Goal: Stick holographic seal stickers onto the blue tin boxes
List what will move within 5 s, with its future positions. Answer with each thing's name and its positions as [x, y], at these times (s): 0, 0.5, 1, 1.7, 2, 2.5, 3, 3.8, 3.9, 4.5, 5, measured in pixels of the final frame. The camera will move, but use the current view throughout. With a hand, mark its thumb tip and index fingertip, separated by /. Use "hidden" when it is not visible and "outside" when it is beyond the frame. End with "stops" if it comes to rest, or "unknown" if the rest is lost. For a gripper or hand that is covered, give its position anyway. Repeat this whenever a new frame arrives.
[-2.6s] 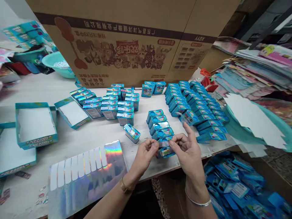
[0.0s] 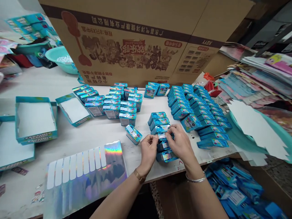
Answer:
holographic seal sticker: [103, 156] [103, 156] [103, 156] [102, 151] [93, 155] [95, 144] [98, 165] [162, 128] [162, 128] [159, 129] [162, 128]
left hand: [159, 135]/[158, 142] [155, 152]/[151, 146] [105, 160]/[103, 146] [105, 161]/[103, 146] [106, 162]/[104, 145] [107, 162]/[105, 145] [103, 162]/[102, 144] [157, 128]/[158, 134] [156, 127]/[157, 133] [151, 131]/[152, 135] [152, 117]/[154, 111]
right hand: [168, 132]/[167, 135] [174, 133]/[171, 124] [108, 146]/[104, 144] [107, 154]/[104, 153] [105, 151]/[98, 151] [107, 149]/[92, 141] [110, 161]/[108, 137] [168, 123]/[176, 108] [168, 123]/[175, 108] [166, 126]/[168, 111] [174, 119]/[173, 111]

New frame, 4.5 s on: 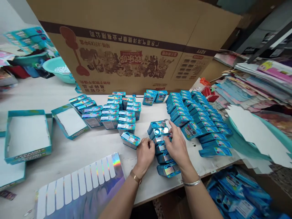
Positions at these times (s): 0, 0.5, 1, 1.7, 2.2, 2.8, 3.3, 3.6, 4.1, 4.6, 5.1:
holographic sticker sheet: [80, 191] [80, 191] [80, 191] [80, 191] [80, 191] [80, 191] [80, 191] [80, 191] [84, 200] [85, 199] [80, 191]
holographic seal sticker: [163, 130] [163, 130] [163, 130] [163, 120] [157, 131] [157, 131] [159, 131] stops
holographic seal sticker: hidden hidden hidden hidden hidden hidden [111, 164] [111, 164] [111, 164] [112, 161] [152, 151]
left hand: [151, 141]/[153, 146] [152, 128]/[153, 121] [155, 131]/[154, 122] [155, 132]/[156, 123] [155, 133]/[155, 132] [151, 131]/[154, 135] [152, 137]/[152, 133] [122, 173]/[119, 156] [108, 171]/[106, 159] [107, 170]/[106, 159] [120, 175]/[121, 154]
right hand: [167, 136]/[168, 120] [175, 130]/[173, 121] [166, 122]/[166, 122] [167, 116]/[166, 119] [164, 128]/[165, 132] [163, 127]/[162, 131] [166, 127]/[164, 120] [157, 143]/[156, 132] [113, 157]/[111, 156] [114, 162]/[111, 162] [155, 149]/[157, 152]

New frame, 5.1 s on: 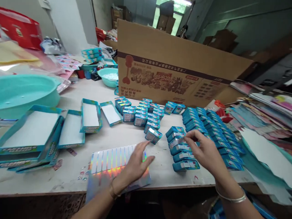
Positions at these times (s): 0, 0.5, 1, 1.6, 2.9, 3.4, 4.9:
holographic seal sticker: [181, 140] [179, 129] [176, 128] [177, 129] hidden hidden hidden
row of blue tin boxes: [181, 148] [181, 148] [181, 148] [182, 148] [164, 131] stops
row of blue tin boxes: [193, 120] [193, 120] [193, 120] [193, 120] [193, 120] [194, 125] [195, 130]
left hand: [152, 155]/[152, 142] [177, 126]/[176, 133] [171, 126]/[172, 131] [171, 129]/[168, 129] [179, 121]/[177, 117] [195, 118]/[192, 113] [197, 122]/[195, 118]
right hand: [184, 138]/[185, 142] [183, 126]/[183, 129] [179, 126]/[179, 129] [182, 126]/[181, 121] [184, 147]/[195, 138] [198, 138]/[212, 139] [202, 134]/[213, 138]

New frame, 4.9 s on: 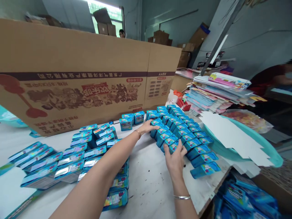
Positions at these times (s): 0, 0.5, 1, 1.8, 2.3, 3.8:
row of blue tin boxes: [164, 135] [164, 147] [159, 177] [154, 186] stops
pair of blue tin boxes: [127, 122] [127, 122] [127, 122] [127, 122] [125, 124] [159, 147]
pair of blue tin boxes: [152, 115] [152, 115] [152, 115] [152, 118] [155, 121] [180, 181]
left hand: [160, 128]/[158, 122] [162, 151]/[153, 141] unknown
right hand: [168, 144]/[181, 140] [178, 142]/[178, 137] [149, 155]/[149, 151] [154, 127]/[152, 115] [154, 124]/[151, 117] [180, 195]/[179, 161]

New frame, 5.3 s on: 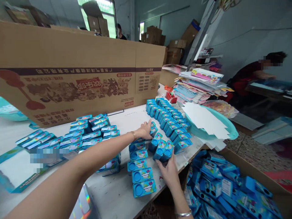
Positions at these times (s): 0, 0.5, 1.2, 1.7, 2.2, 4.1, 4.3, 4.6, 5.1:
holographic sticker sheet: [84, 206] [84, 206] [84, 206] [84, 206] [84, 206] [84, 206] [84, 206] outside hidden
row of blue tin boxes: [110, 149] [110, 149] [110, 149] [113, 148] [114, 142] [112, 126] stops
blue tin box: [183, 145] [183, 145] [176, 157] [178, 162] [168, 159] stops
left hand: [152, 140]/[152, 121] [155, 137]/[153, 123] [152, 140]/[149, 121] [114, 173]/[117, 145] [111, 165]/[117, 144] unknown
right hand: [158, 157]/[172, 146] [152, 159]/[166, 152] [182, 153]/[180, 149] [175, 165]/[180, 151] [166, 166]/[174, 146] [139, 218]/[153, 185] unknown

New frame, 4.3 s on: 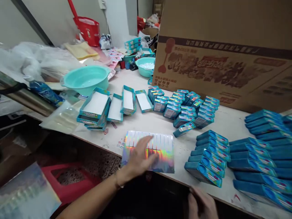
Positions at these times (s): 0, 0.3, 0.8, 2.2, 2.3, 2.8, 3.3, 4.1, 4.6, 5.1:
holographic sticker sheet: [149, 151] [148, 151] [148, 159] [143, 178] [146, 177] [151, 174] [151, 180] [153, 180] [150, 177] [149, 176]
left hand: [158, 153]/[156, 136] [130, 142]/[124, 128] [122, 154]/[125, 142] [134, 142]/[131, 149] [136, 146]/[136, 147] [131, 141]/[131, 139] [138, 145]/[135, 133] [144, 147]/[144, 138] [146, 142]/[147, 142] [142, 136]/[146, 145]

